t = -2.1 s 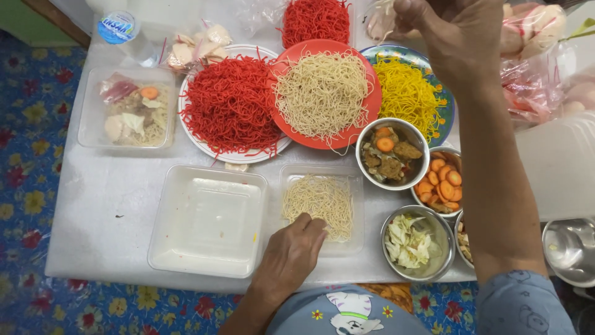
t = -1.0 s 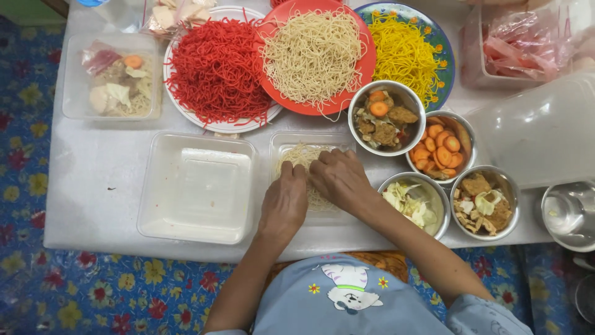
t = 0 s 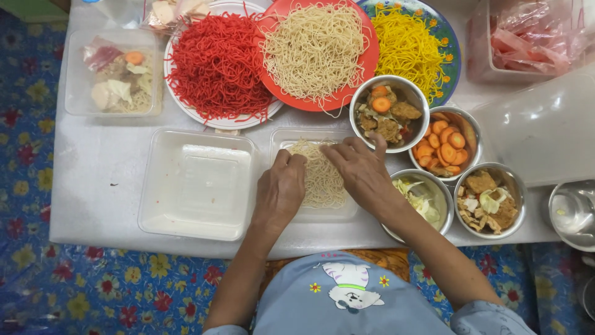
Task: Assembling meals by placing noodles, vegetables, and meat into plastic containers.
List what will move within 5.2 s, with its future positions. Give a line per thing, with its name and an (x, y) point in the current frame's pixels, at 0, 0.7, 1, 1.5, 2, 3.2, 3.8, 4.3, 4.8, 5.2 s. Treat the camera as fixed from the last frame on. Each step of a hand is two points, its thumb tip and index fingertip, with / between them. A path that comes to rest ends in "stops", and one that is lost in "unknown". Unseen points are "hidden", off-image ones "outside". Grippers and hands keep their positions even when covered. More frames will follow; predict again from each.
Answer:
small bunch of pale noodles: hidden hidden hidden hidden hidden hidden (339, 20) outside (332, 87) (313, 167)
left hand: (304, 168)/(305, 165) (301, 173)/(302, 164) (298, 177)/(308, 172) (277, 178)/(291, 162) (278, 178)/(288, 166) (307, 189)/(301, 189) (308, 192)/(304, 190) (309, 193)/(304, 192) (289, 176)/(298, 160) (277, 175)/(285, 151)
right hand: (346, 163)/(323, 151) (332, 156)/(328, 154) (336, 166)/(322, 163) (320, 172)/(305, 169) (309, 164)/(296, 158) (330, 58)/(327, 22) (348, 12)/(346, 6) outside unknown

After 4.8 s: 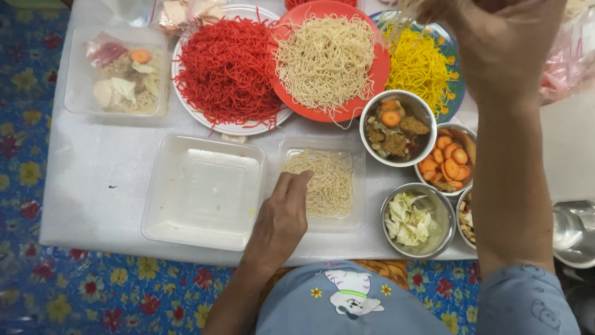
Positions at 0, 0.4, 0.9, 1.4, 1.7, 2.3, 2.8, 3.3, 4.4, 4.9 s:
small bunch of pale noodles: (352, 104) (328, 182) (330, 173) (324, 163) (327, 164) hidden hidden hidden hidden hidden
left hand: (303, 190)/(312, 174) (293, 190)/(302, 166) (330, 189)/(321, 182) (311, 168)/(309, 169) (320, 170)/(315, 171) (321, 164)/(316, 164) (318, 159)/(316, 159) (304, 192)/(304, 185) (300, 187)/(308, 160) (303, 199)/(309, 200)

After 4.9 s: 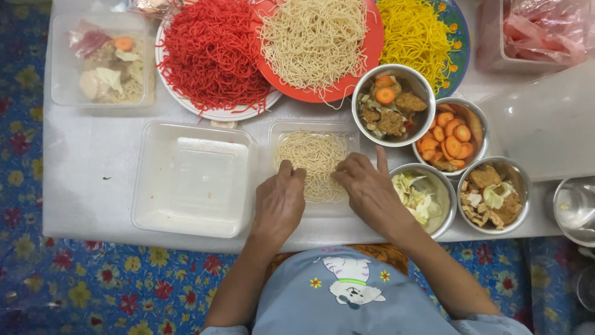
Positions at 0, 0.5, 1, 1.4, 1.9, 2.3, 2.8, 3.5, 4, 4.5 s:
left hand: (293, 183)/(300, 185) (305, 186)/(316, 188) (290, 187)/(296, 191) (295, 186)/(300, 190) (295, 174)/(302, 165) (317, 169)/(328, 156) (299, 172)/(306, 158) (301, 164)/(311, 140) (294, 178)/(306, 164) (305, 178)/(304, 182)
right hand: (349, 181)/(336, 181) (347, 190)/(333, 191) (349, 192)/(334, 195) (348, 196)/(330, 194) (347, 188)/(327, 179) (348, 190)/(330, 180) (350, 186)/(328, 166) (351, 191)/(331, 174) (350, 191)/(330, 177) (328, 191)/(327, 185)

